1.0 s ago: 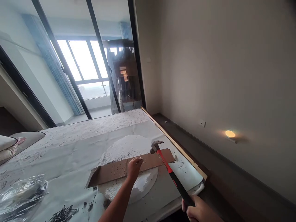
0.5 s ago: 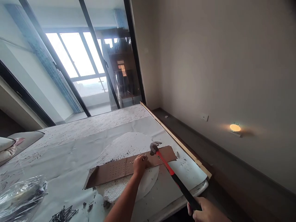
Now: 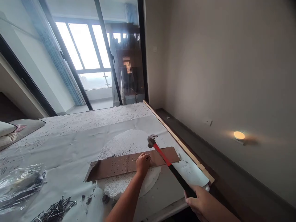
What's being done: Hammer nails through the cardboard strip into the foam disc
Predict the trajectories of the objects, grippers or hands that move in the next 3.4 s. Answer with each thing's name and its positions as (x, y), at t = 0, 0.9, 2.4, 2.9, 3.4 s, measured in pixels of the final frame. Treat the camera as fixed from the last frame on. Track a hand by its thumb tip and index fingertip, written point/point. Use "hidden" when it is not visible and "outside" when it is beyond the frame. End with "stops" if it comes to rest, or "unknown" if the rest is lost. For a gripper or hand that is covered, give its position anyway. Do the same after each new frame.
claw hammer with red and black handle: (169, 165) (167, 172) (165, 184) outside (115, 221)
left hand: (149, 157)/(151, 160) (149, 158)/(151, 161) (135, 197)/(141, 196) unknown
right hand: (186, 202)/(184, 200) (186, 208)/(184, 205) (184, 221)/outside outside outside/(131, 217)

